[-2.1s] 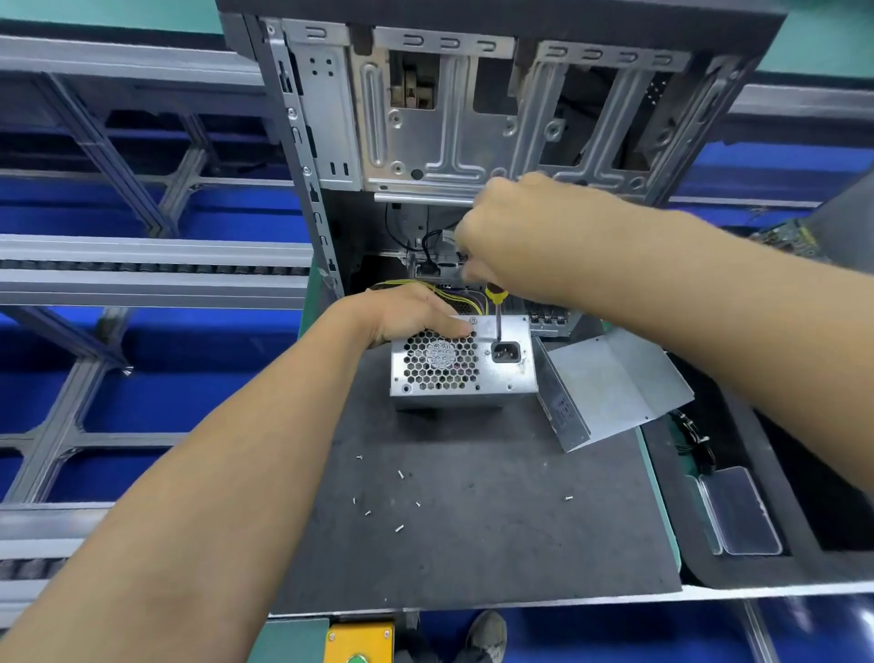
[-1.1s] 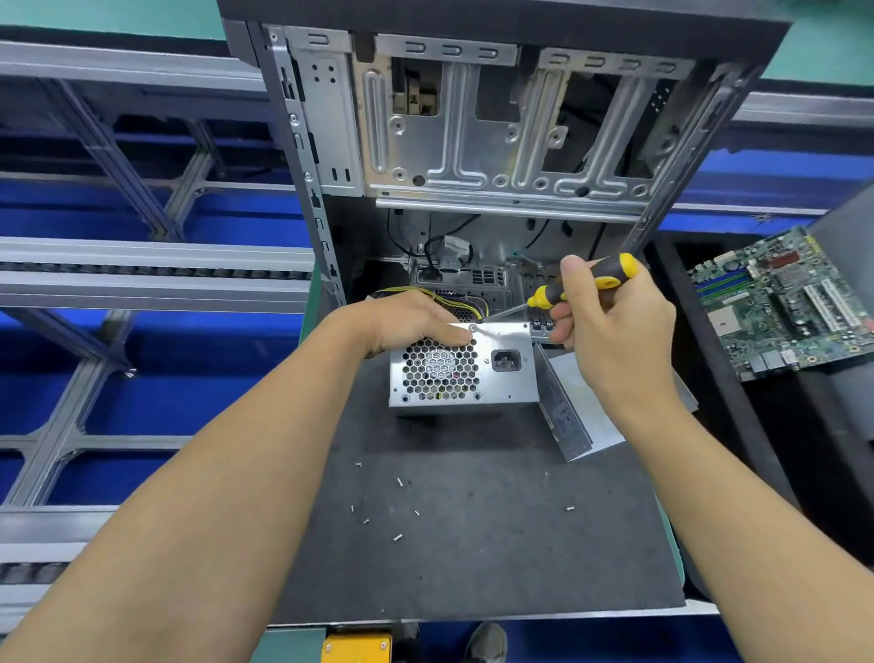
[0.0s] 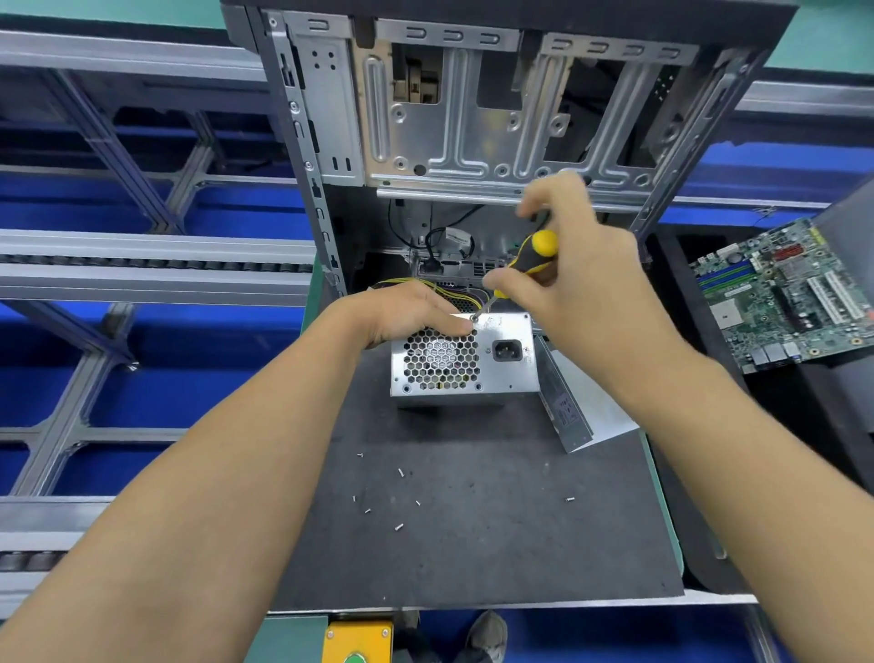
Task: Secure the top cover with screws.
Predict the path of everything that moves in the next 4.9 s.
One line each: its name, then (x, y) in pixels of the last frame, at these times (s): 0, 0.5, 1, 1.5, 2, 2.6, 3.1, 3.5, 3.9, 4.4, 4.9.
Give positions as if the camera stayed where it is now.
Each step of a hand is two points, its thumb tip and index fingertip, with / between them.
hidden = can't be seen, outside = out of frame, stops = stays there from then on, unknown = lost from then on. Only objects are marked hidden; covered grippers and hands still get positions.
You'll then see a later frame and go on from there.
yellow and black screwdriver: (511, 280) (487, 291) (490, 285) (518, 281) (527, 300) (451, 304) (448, 289) (449, 291) (452, 290) (470, 283) (498, 333)
silver power supply unit: (463, 358) (464, 358) (464, 358) (467, 359) (462, 368) (448, 376) (449, 367) (449, 368) (450, 371) (459, 365) (463, 365)
left hand: (474, 329)/(473, 334) (473, 331)/(471, 335) (472, 328)/(472, 333) (471, 328)/(469, 335) (468, 331)/(459, 341) (402, 298)/(419, 331) (361, 459)/(363, 450) (401, 466)/(402, 462) (350, 404)/(352, 403) (413, 340)/(407, 327) (409, 340)/(408, 320)
right hand: (485, 276)/(516, 234) (497, 259)/(513, 269) (489, 252)/(517, 249) (495, 244)/(543, 263) (522, 282)/(545, 296) (471, 321)/(477, 313) (468, 301)/(472, 294) (468, 303)/(473, 296) (471, 302)/(475, 296) (488, 294)/(488, 282) (516, 324)/(514, 331)

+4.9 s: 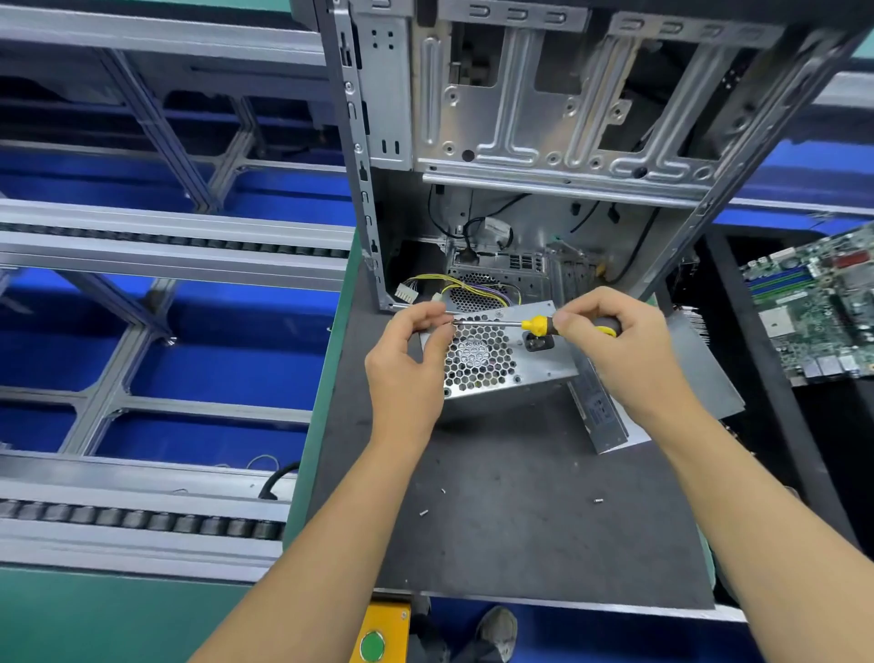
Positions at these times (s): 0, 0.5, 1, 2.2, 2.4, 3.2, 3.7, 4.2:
yellow and black screwdriver: (538, 325) (536, 328) (537, 307) (515, 296) (509, 295) (451, 276) (442, 273) (442, 275)
small silver screw: (452, 321) (453, 325) (457, 323) (435, 330) (434, 329) (431, 325) stops
left hand: (447, 328)/(448, 307) (445, 329)/(450, 314) (450, 329)/(455, 314) (429, 345)/(418, 370) (430, 347)/(419, 370) (421, 336)/(426, 365) (421, 336)/(415, 365) (422, 327)/(412, 364)
right hand: (557, 317)/(556, 325) (555, 314)/(558, 330) (558, 284)/(552, 301) (530, 267)/(522, 294) (521, 267)/(523, 292) (455, 258)/(452, 247) (429, 260)/(447, 251) (449, 260)/(470, 248)

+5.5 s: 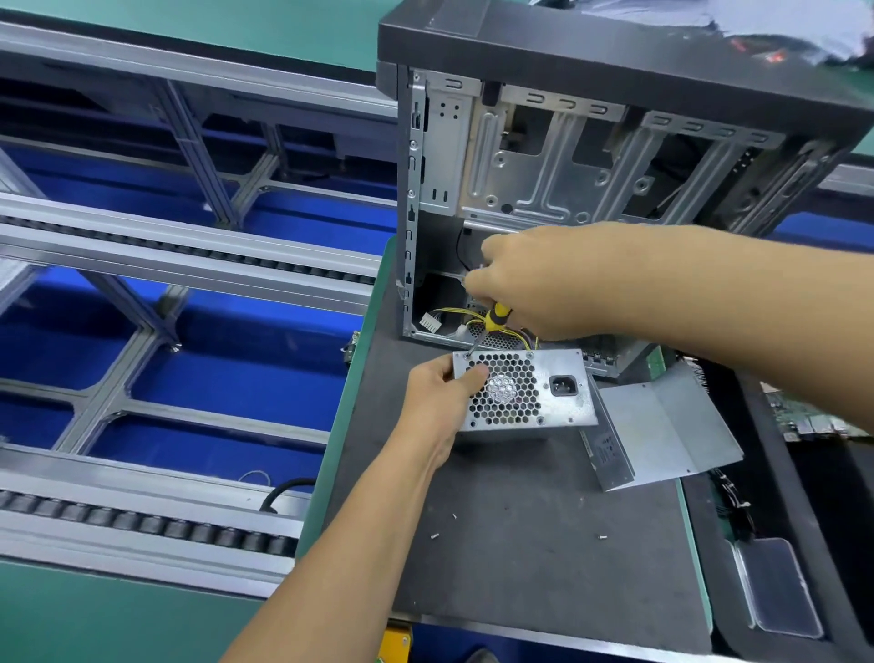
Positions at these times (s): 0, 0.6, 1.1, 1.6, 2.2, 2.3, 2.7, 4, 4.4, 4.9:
yellow and black screwdriver: (496, 317) (503, 324) (486, 328) (469, 332) (554, 322) (553, 321) (557, 324) (550, 385) (548, 385) (540, 387)
left hand: (480, 370)/(487, 365) (484, 369)/(488, 365) (484, 366)/(489, 362) (486, 367)/(489, 363) (411, 376)/(418, 382) (434, 453)/(432, 460) (438, 539)/(439, 537) (464, 332)/(472, 325) stops
right hand: (506, 306)/(498, 297) (516, 319)/(518, 309) (509, 316)/(524, 320) (474, 296)/(481, 294) (566, 333)/(555, 366) (565, 332)/(555, 365) (571, 334)/(558, 365) (563, 394)/(552, 382) (560, 390)/(553, 382) (542, 404)/(544, 380)

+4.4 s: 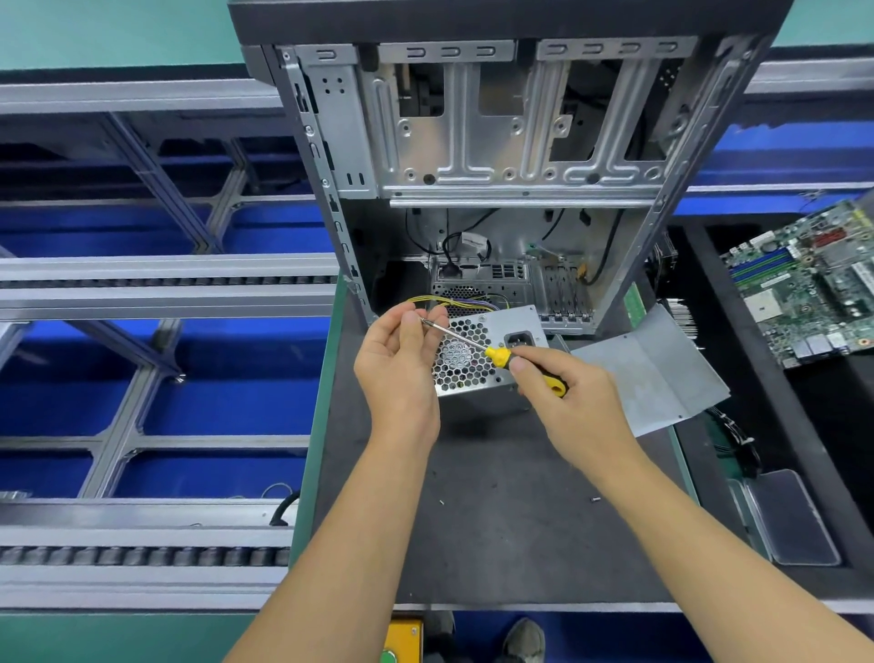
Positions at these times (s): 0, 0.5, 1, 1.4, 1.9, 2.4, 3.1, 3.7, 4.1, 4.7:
yellow and black screwdriver: (500, 357) (492, 360) (505, 331) (545, 321) (581, 340) (580, 482) (550, 439) (552, 383) (580, 346) (576, 324)
small silver screw: (426, 321) (422, 318) (427, 311) (458, 312) hidden hidden hidden hidden hidden hidden
left hand: (410, 314)/(416, 307) (408, 313)/(414, 305) (417, 312)/(420, 306) (444, 308)/(427, 296) (461, 317)/(462, 308) (470, 333)/(475, 324) (467, 334)/(482, 326) (496, 346)/(506, 334) (486, 336)/(488, 334) (479, 339)/(492, 324)
right hand: (514, 359)/(503, 352) (496, 377)/(494, 352) (532, 338)/(544, 332) (574, 307)/(579, 317) (603, 306)/(615, 321) (562, 486)/(582, 496) (509, 437)/(513, 454) (500, 336)/(499, 346) (576, 275)/(553, 302) (598, 283)/(557, 319)

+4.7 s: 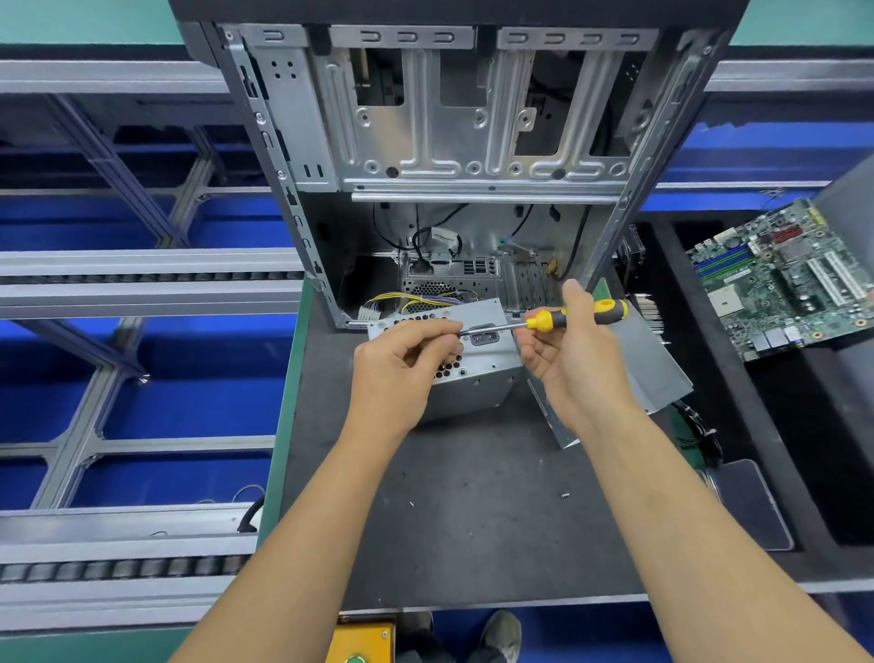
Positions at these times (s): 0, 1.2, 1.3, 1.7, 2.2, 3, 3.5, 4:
yellow and black screwdriver: (544, 321) (537, 320) (530, 321) (524, 323) (482, 304) (483, 322) (476, 339) (481, 322)
left hand: (446, 337)/(459, 322) (437, 325)/(453, 308) (438, 329)/(454, 310) (445, 338)/(458, 317) (450, 374)/(469, 346) (471, 373)/(467, 354) (469, 377)/(467, 357) (467, 374)/(469, 349)
right hand: (565, 280)/(525, 316) (527, 278)/(522, 326) (519, 280)/(516, 327) (510, 285)/(517, 331) (433, 308)/(491, 330) (451, 271)/(521, 266) (456, 316)/(489, 305) (493, 323)/(480, 304)

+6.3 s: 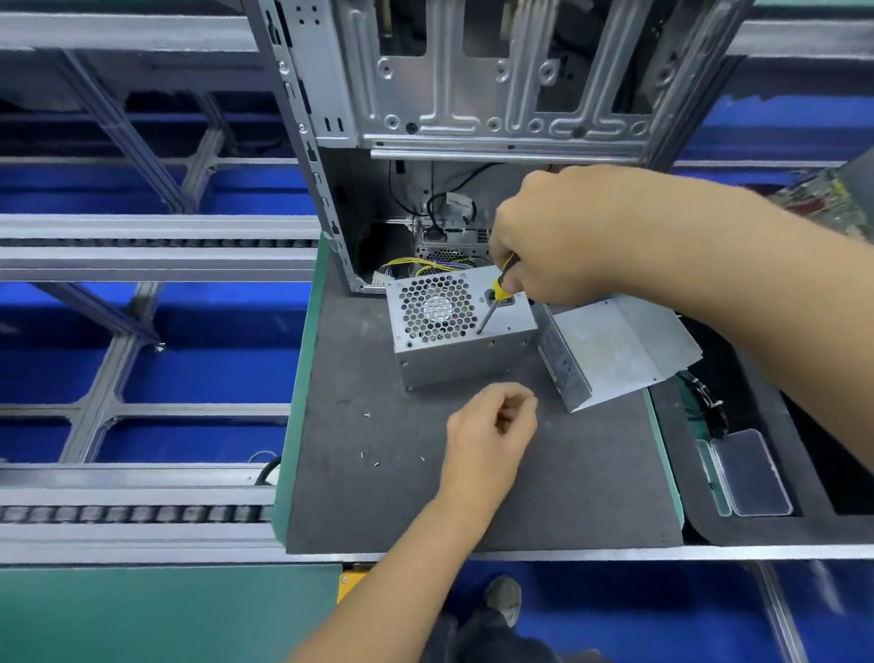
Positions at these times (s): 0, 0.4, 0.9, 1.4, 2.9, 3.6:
yellow and black screwdriver: (504, 284) (513, 290) (516, 299) (491, 303) (496, 304) (518, 277)
small silver screw: hidden (440, 289) (430, 280) (411, 285) hidden hidden
left hand: (527, 406)/(539, 401) (431, 294)/(440, 289) (396, 275)/(417, 282) (393, 273)/(418, 285) (337, 268)/(386, 283) (404, 273)/(401, 273)
right hand: (506, 273)/(520, 264) (512, 279)/(524, 273) (538, 305)/(524, 297) (513, 307)/(500, 296) (514, 295)/(520, 301) (538, 271)/(537, 278)

